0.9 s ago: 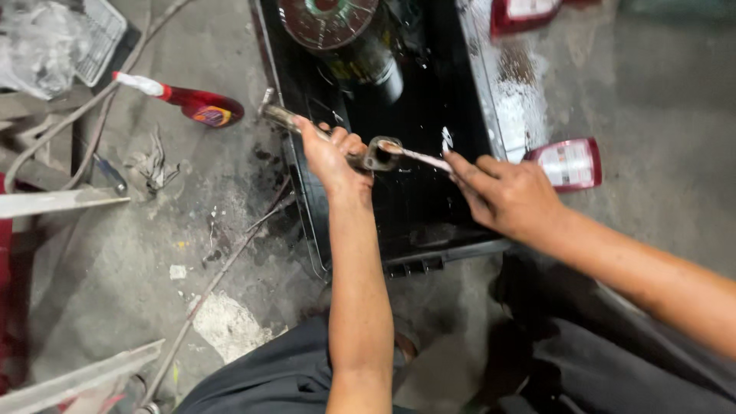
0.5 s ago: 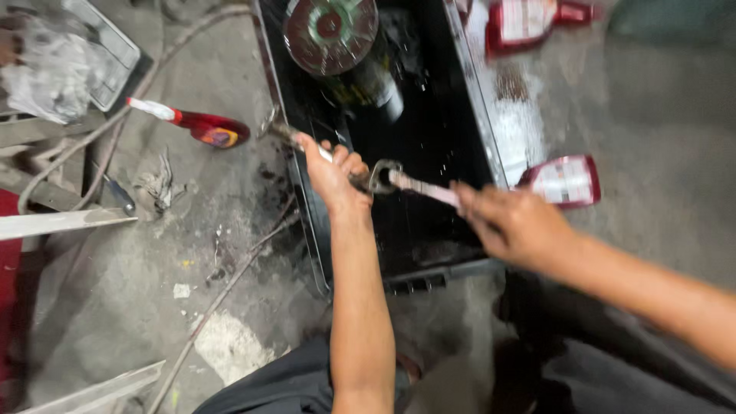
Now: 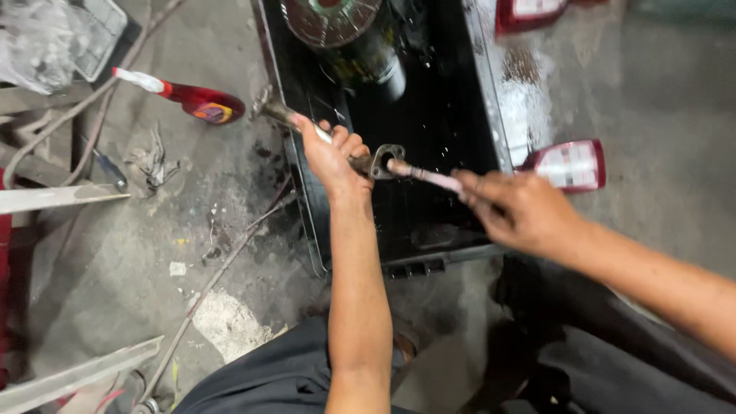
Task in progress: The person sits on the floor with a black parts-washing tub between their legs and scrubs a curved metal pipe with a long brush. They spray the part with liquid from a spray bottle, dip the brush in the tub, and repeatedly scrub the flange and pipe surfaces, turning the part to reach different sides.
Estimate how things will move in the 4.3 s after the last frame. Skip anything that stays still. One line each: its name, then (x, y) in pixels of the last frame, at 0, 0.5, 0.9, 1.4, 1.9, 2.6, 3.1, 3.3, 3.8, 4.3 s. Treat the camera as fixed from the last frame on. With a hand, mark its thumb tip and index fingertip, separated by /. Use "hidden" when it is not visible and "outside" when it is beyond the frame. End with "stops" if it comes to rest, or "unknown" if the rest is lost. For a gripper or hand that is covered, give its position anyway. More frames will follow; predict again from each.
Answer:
curved metal pipe with flanges: (323, 136) (328, 132) (310, 146) (326, 142) (338, 129) (360, 119) (362, 116) (356, 112) (355, 115) (360, 108)
long pink-handled brush: (439, 181) (446, 167) (424, 182) (437, 163) (423, 139) (453, 156) (452, 162) (448, 179) (454, 174) (444, 175)
left hand: (291, 114)/(324, 125) (291, 116)/(328, 127) (271, 139)/(312, 139) (291, 132)/(329, 133) (302, 122)/(340, 122) (324, 108)/(363, 109) (332, 100)/(366, 108) (322, 99)/(360, 105) (319, 102)/(359, 107) (324, 92)/(364, 99)
right hand: (468, 198)/(452, 171) (471, 189)/(459, 164) (448, 199)/(441, 184) (463, 187)/(452, 162) (454, 169)/(438, 131) (483, 181)/(466, 146) (471, 188)/(459, 160) (475, 200)/(459, 172) (480, 193)/(464, 165) (475, 197)/(459, 166)

